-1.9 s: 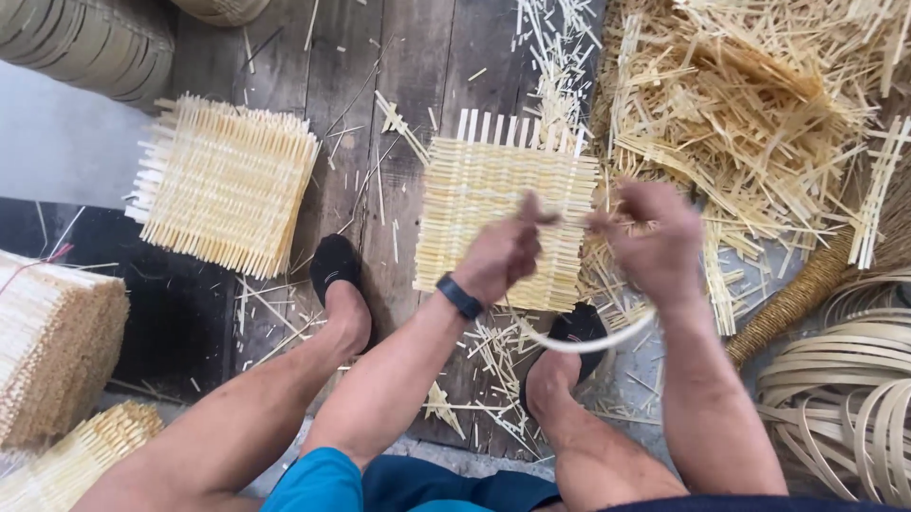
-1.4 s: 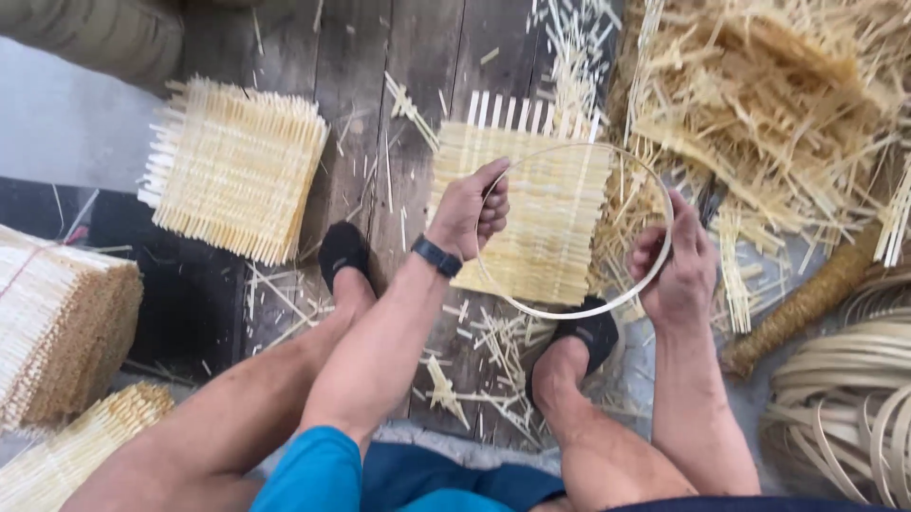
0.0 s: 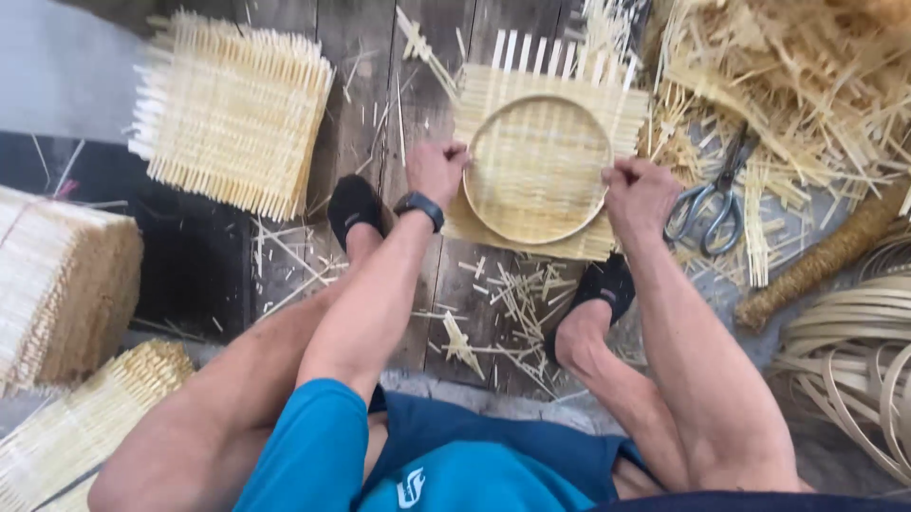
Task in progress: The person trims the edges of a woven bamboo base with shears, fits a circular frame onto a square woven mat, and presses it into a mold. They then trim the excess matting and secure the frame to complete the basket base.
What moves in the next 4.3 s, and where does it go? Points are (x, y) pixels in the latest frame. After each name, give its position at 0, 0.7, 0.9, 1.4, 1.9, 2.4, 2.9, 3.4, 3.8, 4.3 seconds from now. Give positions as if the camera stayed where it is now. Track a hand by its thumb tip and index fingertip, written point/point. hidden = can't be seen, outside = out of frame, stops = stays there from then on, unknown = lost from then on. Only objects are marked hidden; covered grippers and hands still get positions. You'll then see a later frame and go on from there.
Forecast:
woven bamboo mat: (544, 154) (544, 154) (544, 154) (544, 154) (544, 154) (544, 140) (542, 150) (541, 163) (533, 176) (542, 177)
left hand: (467, 159)/(466, 153) (470, 153)/(466, 146) (470, 156)/(471, 150) (468, 161)/(461, 152) (471, 163)/(466, 158) (544, 111)/(547, 95) (549, 93)/(550, 93) (553, 96)/(539, 112) (493, 114)/(490, 123) (520, 113)/(508, 98)
right hand: (609, 175)/(616, 166) (607, 173)/(618, 167) (611, 172)/(617, 171) (600, 178)/(613, 172) (603, 184)/(609, 177) (489, 241)/(502, 171) (532, 167)/(536, 126) (575, 101)/(579, 123) (506, 101)/(529, 112) (656, 95)/(664, 100)

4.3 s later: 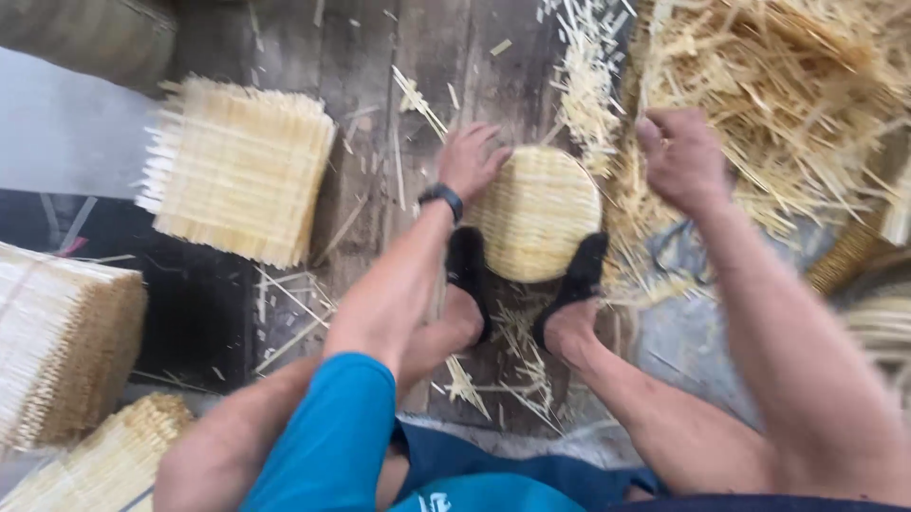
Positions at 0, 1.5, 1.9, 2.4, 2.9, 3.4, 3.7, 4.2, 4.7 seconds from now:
thin bamboo hoop: (535, 213) (539, 220) (540, 210) (535, 217) (547, 235) (530, 241) (539, 228) (542, 225) (537, 237)
woven bamboo mat: (535, 213) (541, 209) (539, 206) (535, 212) (548, 229) (531, 235) (533, 219) (541, 217) (539, 228)
round wooden mold: hidden (539, 218) (540, 210) (537, 216) (554, 233) (538, 240) (545, 228) (546, 227) (540, 242)
metal shears: (686, 249) (737, 197) (690, 230) (648, 253) (634, 243) (615, 236) (624, 230) (635, 223) (631, 239)
left hand: (510, 153)/(498, 138) (560, 238)/(548, 182) (556, 227)/(567, 179) (551, 242)/(565, 190) (555, 261)/(587, 218) (530, 262)/(572, 237) (559, 260)/(558, 206) (557, 255)/(531, 181) (544, 272)/(549, 191)
right hand: (639, 134)/(647, 137) (710, 200)/(721, 228) (651, 263)/(662, 261) (622, 263)/(637, 271) (641, 261)/(663, 259) (621, 258)/(652, 238) (643, 242)/(656, 235) (644, 239)/(668, 230) (631, 254)/(665, 238)

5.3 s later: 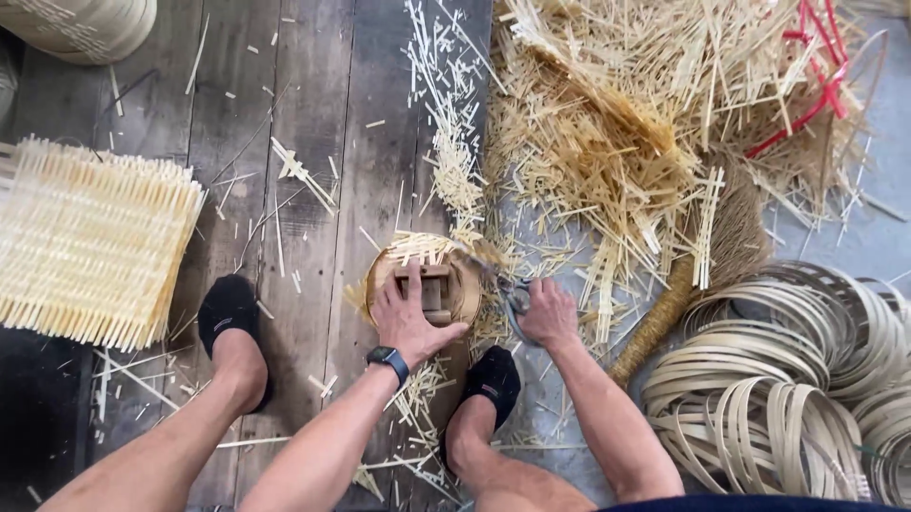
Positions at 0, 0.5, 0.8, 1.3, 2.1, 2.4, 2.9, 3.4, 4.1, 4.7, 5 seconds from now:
thin bamboo hoop: (423, 292) (423, 304) (424, 306) (421, 306) (399, 299) (404, 304) (406, 303) (415, 302) (428, 307) (426, 314) (420, 285)
woven bamboo mat: (423, 287) (423, 298) (424, 303) (421, 303) (401, 296) (404, 303) (406, 303) (415, 302) (428, 307) (426, 314) (420, 285)
round wooden mold: (426, 293) (427, 301) (428, 301) (423, 301) (404, 297) (408, 304) (410, 303) (414, 306) (424, 309) (428, 307) (423, 282)
metal shears: (505, 290) (503, 314) (512, 302) (502, 300) (493, 295) (496, 302) (505, 307) (554, 286) (557, 308) stops
left hand: (456, 330)/(417, 256) (446, 336)/(428, 262) (437, 342)/(433, 265) (416, 348)/(446, 278) (423, 336)/(432, 278) (422, 339)/(434, 278) (418, 340)/(425, 272) (419, 254)/(405, 243) (376, 271)/(371, 268) (377, 309)/(383, 310) (389, 317)/(398, 318)
right hand: (514, 305)/(533, 291) (502, 305)/(527, 292) (527, 307)/(534, 304) (510, 310)/(523, 298) (504, 301)/(516, 294) (503, 297)/(517, 291) (515, 298)/(524, 295) (512, 310)/(536, 297) (472, 327)/(474, 325) (475, 331)/(467, 330) (458, 318)/(455, 319)

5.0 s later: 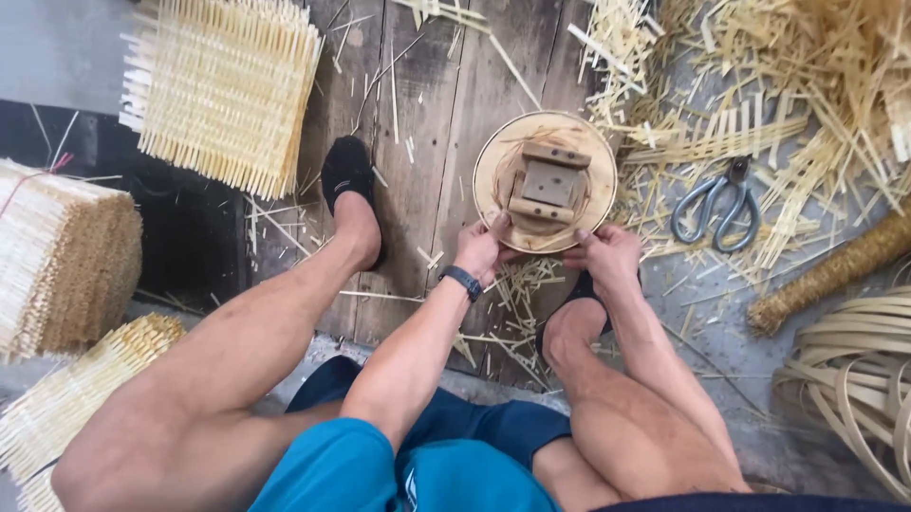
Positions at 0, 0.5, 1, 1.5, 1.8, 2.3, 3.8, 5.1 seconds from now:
thin bamboo hoop: (544, 182) (539, 194) (526, 211) (533, 234) (515, 253) outside hidden hidden
woven bamboo mat: (544, 182) (539, 194) (526, 211) (533, 234) (515, 253) outside hidden hidden
round wooden mold: (545, 182) (560, 207) (560, 217) (569, 227) (637, 206) (613, 235) (538, 185) hidden
woven bamboo mat: (225, 88) (225, 88) (225, 88) (225, 88) (225, 88) (225, 88) (232, 103) (549, 176)
left hand: (503, 215)/(512, 219) (521, 190)/(520, 158) (505, 189)/(515, 178) (504, 181)/(521, 194) (470, 242)/(474, 244) (545, 187)/(546, 206) (311, 164)/(293, 152) (480, 250)/(510, 236)
right hand: (579, 228)/(575, 229) (541, 237)/(614, 185) (541, 241)/(609, 189) (552, 251)/(616, 189) (630, 232)/(693, 181) (629, 253)/(668, 203) (607, 233)/(593, 233) (620, 210)/(610, 191)

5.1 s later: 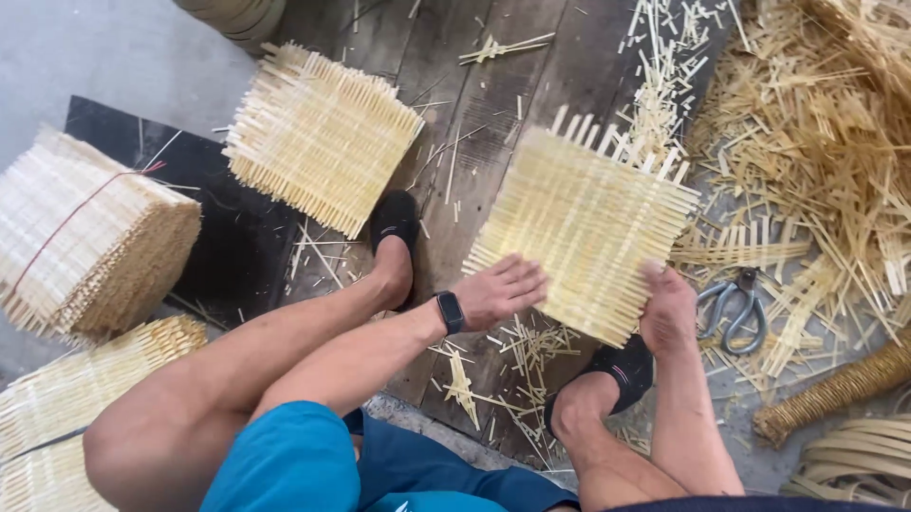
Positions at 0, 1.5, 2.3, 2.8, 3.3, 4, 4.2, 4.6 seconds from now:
thin bamboo hoop: hidden hidden hidden hidden outside (673, 390) (661, 393) (646, 176)
left hand: (512, 289)/(543, 279) (466, 186)/(445, 166) (468, 189)/(460, 179) (461, 193)/(455, 184) (519, 189)/(508, 166) (650, 256)/(667, 285) (637, 214)/(607, 284) (541, 171)/(567, 192)
right hand: (645, 270)/(636, 254) outside outside outside outside (664, 300)/(675, 285) (637, 292)/(628, 282) (804, 202)/(745, 206)

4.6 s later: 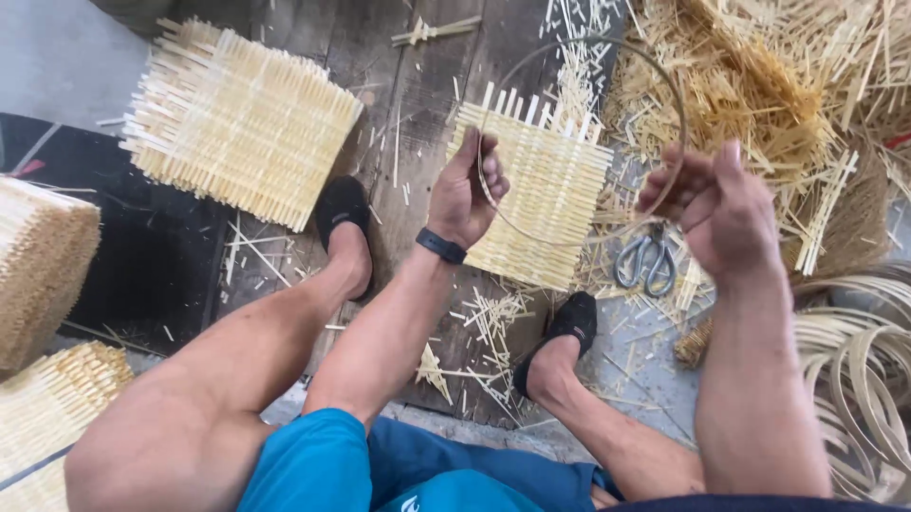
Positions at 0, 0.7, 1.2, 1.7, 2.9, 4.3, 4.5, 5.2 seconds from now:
metal shears: (646, 260) (646, 260) (646, 260) (646, 260) (646, 260) (646, 260) (646, 260) (620, 271)
woven bamboo mat: (530, 192) (530, 192) (530, 192) (530, 192) (544, 172) (515, 217) (546, 181) (520, 204)
thin bamboo hoop: (581, 141) (537, 197) (513, 202) (514, 203) (526, 200) (510, 224) (534, 180) (500, 212)
left hand: (485, 140)/(509, 160) (475, 132)/(479, 144) (451, 186)/(451, 176) (450, 186)/(450, 177) (529, 133)/(535, 134) (524, 165)/(510, 165) (544, 169)/(535, 148) (535, 216)/(470, 192)
right hand: (706, 157)/(661, 163) (608, 202)/(609, 196) (571, 217)/(580, 208) (571, 220)/(580, 218) (486, 236)/(490, 198) (577, 175)/(569, 176) (703, 211)/(699, 211) (610, 285)/(613, 286)

